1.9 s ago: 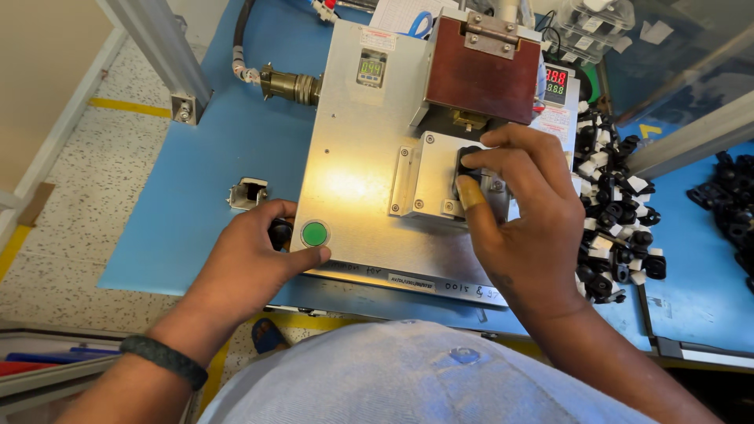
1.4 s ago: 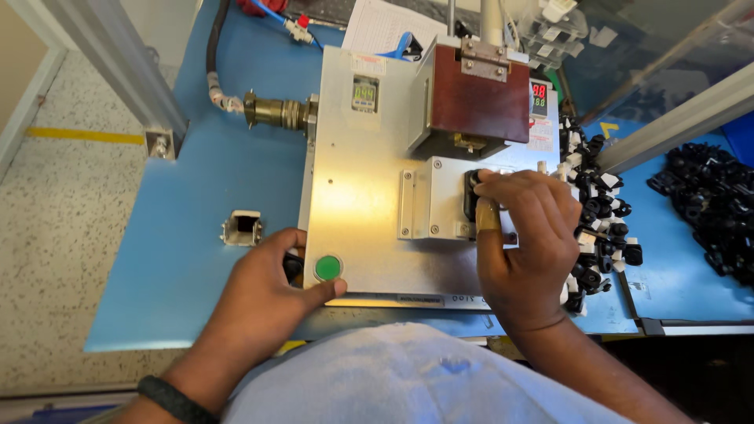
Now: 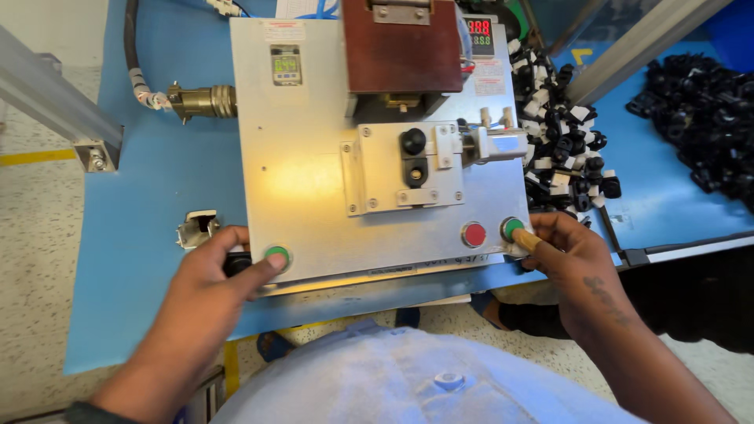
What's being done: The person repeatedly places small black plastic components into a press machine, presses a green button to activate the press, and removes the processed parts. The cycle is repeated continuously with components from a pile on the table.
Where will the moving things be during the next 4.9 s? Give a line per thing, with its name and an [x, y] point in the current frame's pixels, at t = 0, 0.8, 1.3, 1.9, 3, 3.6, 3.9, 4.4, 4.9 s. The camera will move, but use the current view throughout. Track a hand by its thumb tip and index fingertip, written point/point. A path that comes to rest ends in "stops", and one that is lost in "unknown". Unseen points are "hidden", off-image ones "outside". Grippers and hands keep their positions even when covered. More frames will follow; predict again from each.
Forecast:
black plastic switch component: [237, 264] [334, 171] [374, 133] [130, 288] [210, 264] [168, 271] [172, 259] [192, 242] [226, 250]
black plastic switch component: [413, 157] [413, 157] [418, 155] [178, 274] [230, 257] [199, 251] [199, 246] [221, 231] [244, 246]
black plastic switch component: hidden [544, 172] [448, 151] [431, 162] [392, 164] [421, 152] [422, 154] [414, 155] [413, 151]
left hand: [283, 259]/[276, 249] [390, 171]/[368, 136] [432, 124]/[421, 118] [179, 265]/[176, 259] [272, 265]/[251, 259] [223, 245]/[220, 245] [227, 244]/[227, 247] [252, 231]/[252, 236] [292, 247]/[274, 244]
right hand: [517, 238]/[516, 231] [568, 174]/[549, 162] [486, 133]/[482, 113] [401, 146]/[405, 128] [505, 227]/[511, 212] [412, 169]/[420, 130] [409, 161]/[415, 140] [413, 135]/[414, 136] [527, 201]/[541, 189]

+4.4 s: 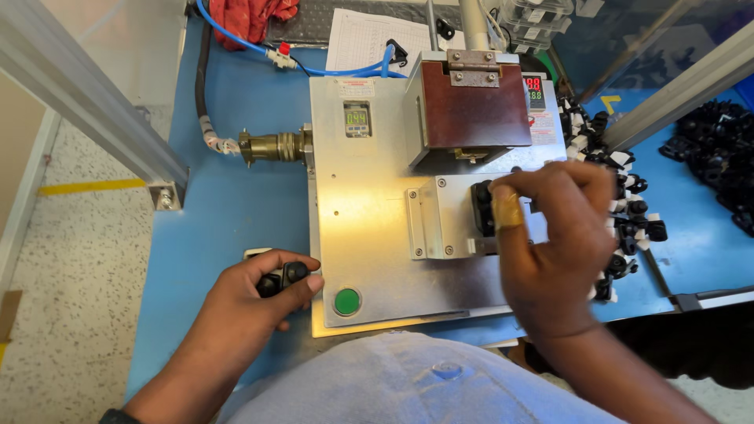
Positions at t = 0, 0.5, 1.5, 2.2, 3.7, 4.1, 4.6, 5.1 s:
black plastic switch component: [269, 285] [297, 293] [294, 271] hidden [272, 293] [244, 348] hidden hidden
black plastic switch component: [295, 274] [313, 288] [308, 255] [453, 149] [282, 291] [256, 334] hidden hidden
black plastic switch component: [483, 207] [491, 207] [491, 207] [487, 174] [302, 286] [282, 322] hidden hidden
black plastic switch component: hidden hidden [618, 218] [514, 206] [494, 209] [494, 209] [459, 210] [476, 202]
left hand: [326, 275]/[320, 278] [359, 290]/[339, 286] [349, 246]/[331, 247] [490, 167]/[471, 160] [340, 296]/[313, 286] [299, 312]/[281, 308] unknown
right hand: [492, 193]/[494, 194] [582, 249]/[592, 237] [606, 240]/[613, 230] [531, 203]/[520, 179] [551, 275]/[555, 273] [524, 223]/[535, 192] [474, 213]/[475, 213] [484, 201]/[488, 198]

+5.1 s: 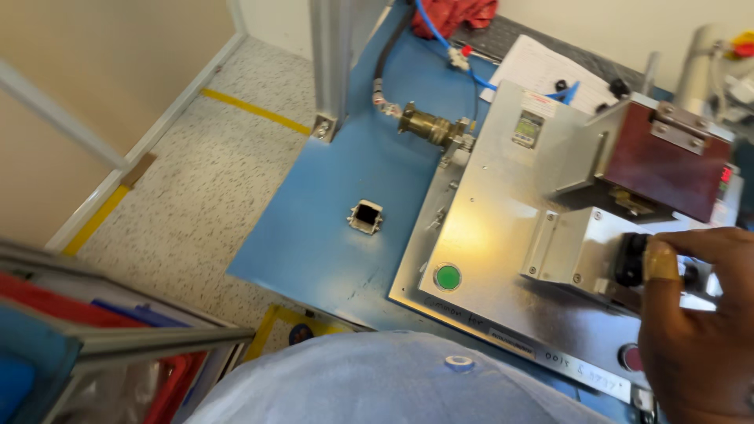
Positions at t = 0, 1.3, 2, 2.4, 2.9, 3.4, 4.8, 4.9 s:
black plastic switch component: [631, 259] [590, 249] [590, 249] [619, 234] [392, 232] [398, 246] [360, 231] [371, 234]
black plastic switch component: hidden hidden [706, 323] [654, 256] [613, 251] [595, 250] [618, 254] [615, 253]
right hand: [646, 261]/[654, 260] [646, 368]/[641, 358] outside [739, 278]/[745, 255] [631, 244]/[646, 239] [688, 369]/[699, 354] [641, 254]/[646, 255] [648, 251]/[648, 252]

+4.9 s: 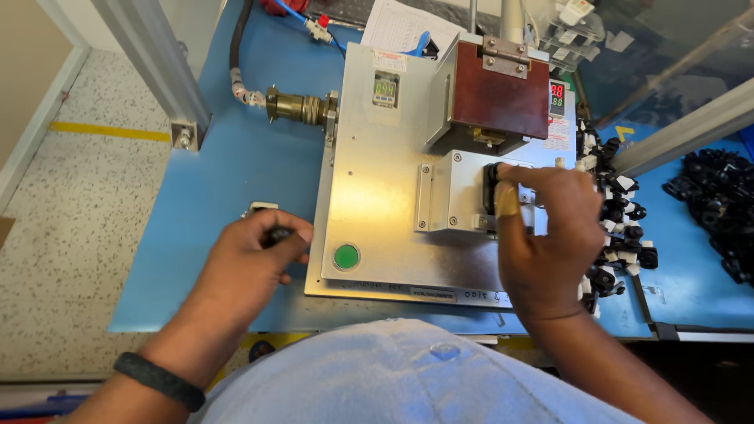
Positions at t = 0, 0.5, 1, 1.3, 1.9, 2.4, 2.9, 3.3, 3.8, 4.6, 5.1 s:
black plastic switch component: [278, 237] [306, 235] [312, 236] [297, 239] [276, 215] [451, 178] [323, 158] [298, 234] [285, 235] [257, 250] [272, 243]
black plastic switch component: [491, 188] [500, 188] [512, 191] [512, 191] [512, 191] [518, 189] [372, 171] [324, 234] [323, 236] [304, 249] [307, 236]
black plastic switch component: hidden hidden hidden hidden [577, 223] [588, 201] [495, 187] [494, 184] [466, 189] [498, 193] [495, 190]
left hand: [307, 235]/[310, 240] [343, 245]/[328, 242] [363, 252]/[348, 241] [359, 252]/[341, 251] [355, 220]/[331, 203] [522, 192]/[511, 168] [386, 150]/[374, 148] [360, 252]/[339, 236] [358, 254]/[334, 242] [315, 245]/[309, 236] [322, 239]/[318, 243]
right hand: [510, 179]/[510, 180] [520, 170]/[516, 176] [562, 289]/[565, 280] [558, 275]/[555, 271] [589, 237]/[590, 220] [632, 206]/[625, 188] [502, 185]/[517, 167] [499, 181]/[511, 165] [560, 278]/[554, 270] [504, 205]/[516, 181] [506, 185]/[507, 185]

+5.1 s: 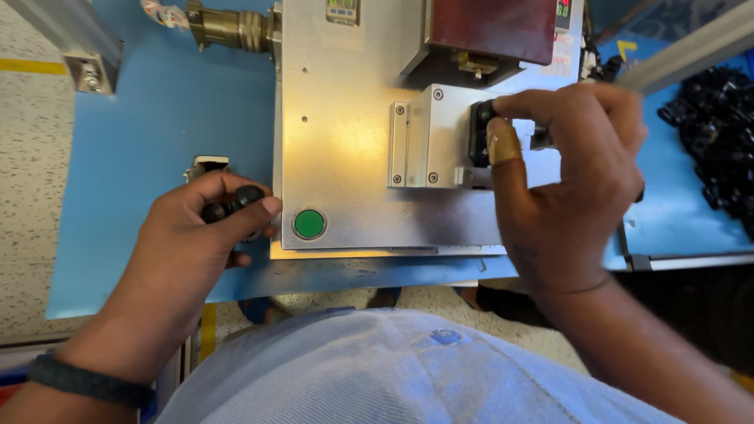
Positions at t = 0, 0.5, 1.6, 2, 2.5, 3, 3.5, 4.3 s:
black plastic switch component: [214, 212] [214, 211] [239, 211] [211, 212] [444, 122] [310, 185] [197, 238] [246, 251]
black plastic switch component: [249, 204] [247, 207] [272, 210] [250, 208] [488, 124] [455, 31] [225, 222] [272, 242]
black plastic switch component: [481, 132] [468, 135] [504, 143] [504, 143] [504, 139] [486, 85] [260, 236] hidden
black plastic switch component: hidden hidden hidden hidden [594, 154] [515, 141] [480, 133] [463, 204]
left hand: [270, 205]/[267, 209] [283, 220]/[281, 217] [309, 227]/[284, 222] [289, 216]/[260, 212] [497, 138]/[471, 103] [478, 51]/[465, 48] [260, 220]/[253, 213] [320, 253]/[286, 248]
right hand: [495, 126]/[497, 125] [489, 129]/[488, 129] [543, 227]/[535, 215] [545, 205]/[537, 204] [614, 152]/[601, 142] [535, 132]/[534, 109] [473, 119]/[480, 101] [551, 240]/[556, 219]

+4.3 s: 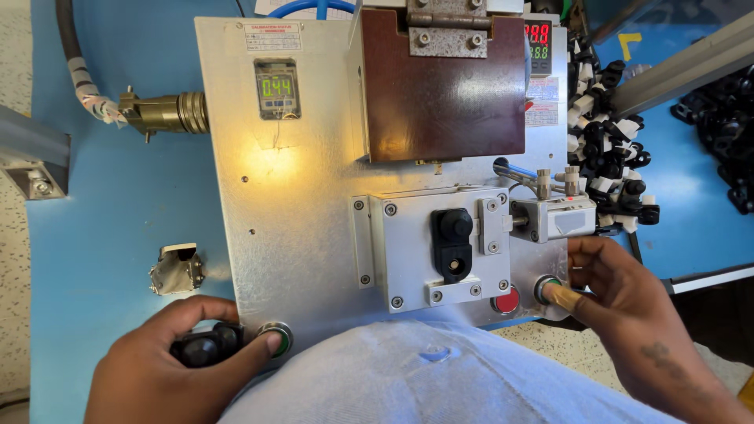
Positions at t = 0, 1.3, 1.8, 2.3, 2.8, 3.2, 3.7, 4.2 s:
black plastic switch component: [196, 351] [105, 363] [130, 314] [189, 338] [196, 341] [171, 340] [179, 371] hidden
black plastic switch component: [224, 338] [151, 340] [174, 300] [220, 329] [227, 330] [203, 327] [215, 334] hidden
black plastic switch component: [452, 244] [446, 249] [446, 268] [459, 260] [490, 292] [490, 292] [490, 292] [485, 247]
black plastic switch component: hidden hidden hidden hidden hidden hidden [561, 179] [656, 168]
left hand: [282, 340]/[247, 331] [188, 336]/[180, 314] [203, 307]/[195, 288] [271, 341]/[247, 320] [274, 328]/[251, 321] [248, 328]/[225, 323] [268, 321]/[226, 306] [484, 220]/[478, 202]
right hand: [552, 290]/[558, 260] [423, 254]/[434, 244] [481, 272]/[470, 248] [496, 294]/[501, 262] [555, 297]/[551, 268] [535, 286]/[536, 269] [552, 188]/[563, 177] [676, 176]/[676, 147]

